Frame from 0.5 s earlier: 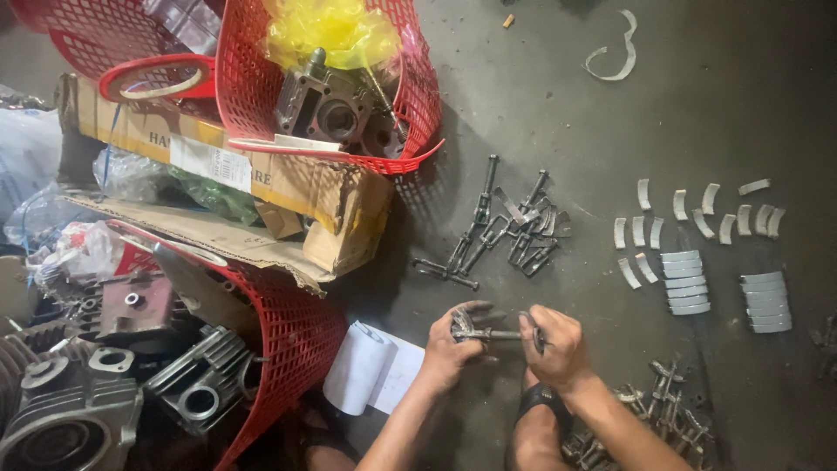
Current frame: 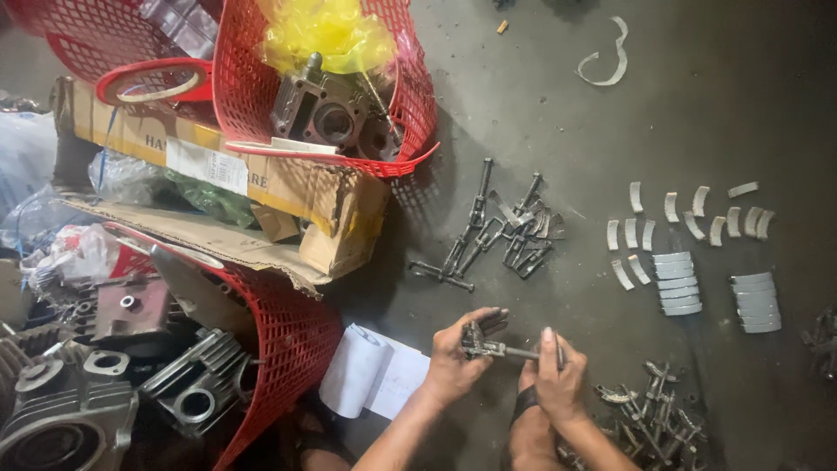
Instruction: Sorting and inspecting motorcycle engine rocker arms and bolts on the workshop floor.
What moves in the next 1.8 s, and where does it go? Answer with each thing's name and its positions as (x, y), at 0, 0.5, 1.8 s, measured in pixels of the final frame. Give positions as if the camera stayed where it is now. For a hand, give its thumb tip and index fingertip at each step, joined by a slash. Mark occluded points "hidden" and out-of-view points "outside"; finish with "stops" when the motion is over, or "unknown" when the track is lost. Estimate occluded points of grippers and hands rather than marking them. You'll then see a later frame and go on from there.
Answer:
metal rocker arm assembly with shaft: (504, 349) (517, 352) (517, 339)
left hand: (488, 354)/(494, 310) (507, 353)/(522, 313) (481, 345)/(500, 264)
right hand: (547, 335)/(538, 346) (557, 342)/(536, 360) (553, 349)/(540, 364)

